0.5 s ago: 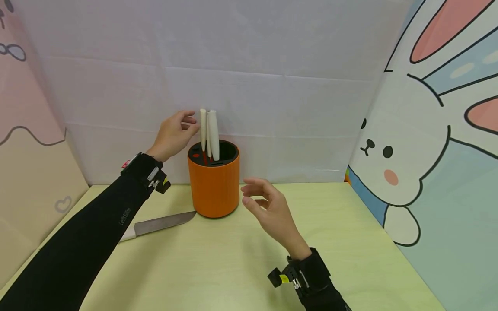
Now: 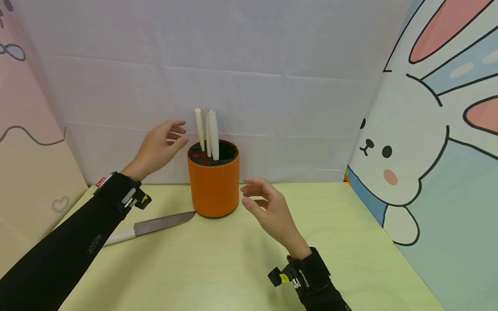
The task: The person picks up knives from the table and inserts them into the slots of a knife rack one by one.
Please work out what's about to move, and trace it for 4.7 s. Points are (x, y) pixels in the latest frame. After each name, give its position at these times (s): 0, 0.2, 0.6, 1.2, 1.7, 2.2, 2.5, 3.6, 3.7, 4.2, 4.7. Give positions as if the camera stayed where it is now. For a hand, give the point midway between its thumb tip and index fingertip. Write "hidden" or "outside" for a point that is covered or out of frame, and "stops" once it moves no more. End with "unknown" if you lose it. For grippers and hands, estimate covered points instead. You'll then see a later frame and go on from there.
large white-handled steel knife: (143, 227) (143, 227) (143, 227) (143, 227) (143, 227) (144, 225) (143, 228) (156, 233) (159, 232) (182, 228) (209, 228)
left hand: (185, 131) (177, 142) (162, 167) (141, 208) (127, 231) (123, 236) (123, 238) (135, 244) (139, 244) (161, 237) (188, 236)
right hand: (242, 190) (243, 191) (251, 196) (255, 206) (258, 217) (254, 225) (252, 229) (253, 228) (253, 228) (254, 225) (254, 224)

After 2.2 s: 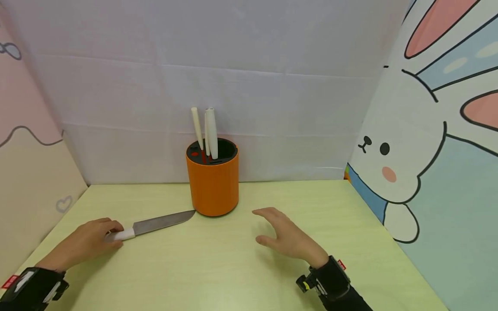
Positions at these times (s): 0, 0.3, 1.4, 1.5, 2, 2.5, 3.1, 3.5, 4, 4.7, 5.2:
large white-handled steel knife: (142, 227) (142, 230) (155, 236) (158, 235) (181, 230) (208, 229) (232, 234) (243, 235) stops
left hand: (122, 239) (122, 241) (134, 247) (139, 246) (160, 239) (188, 238) (213, 242) (225, 242) (226, 245) (224, 231) (214, 214)
right hand: (253, 226) (251, 229) (252, 229) (252, 229) (253, 225) (253, 224) (253, 226) (253, 225) (253, 226) (250, 228) (233, 232)

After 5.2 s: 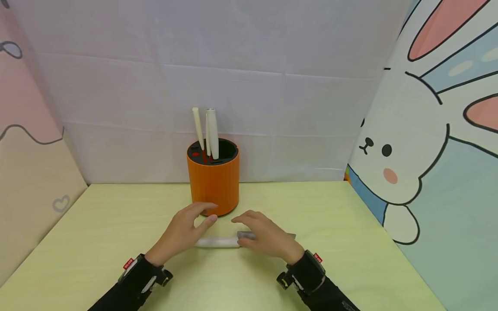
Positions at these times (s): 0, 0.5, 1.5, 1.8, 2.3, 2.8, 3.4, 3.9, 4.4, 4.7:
large white-handled steel knife: (245, 237) (245, 237) (244, 240) (245, 235) (250, 218) (256, 212) (250, 204) (247, 197) (244, 201) (245, 201)
left hand: (216, 213) (208, 208) (203, 206) stops
right hand: (234, 232) (222, 240) (220, 242) (224, 237) (233, 217) (238, 206) (241, 196) (245, 190) stops

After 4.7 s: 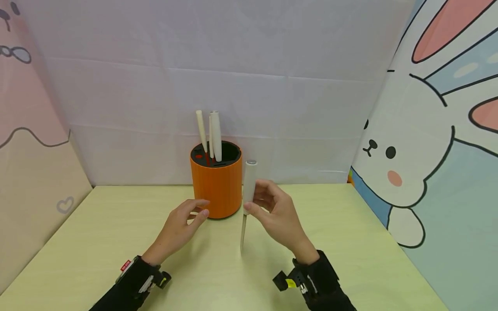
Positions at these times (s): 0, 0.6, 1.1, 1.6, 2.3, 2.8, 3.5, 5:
large white-handled steel knife: (247, 207) (246, 207) (246, 207) (247, 205) (247, 202) (236, 184) (210, 129) (205, 107)
left hand: (208, 208) (221, 189) (242, 172) (249, 173) (251, 171) (239, 148) (213, 94) (206, 67)

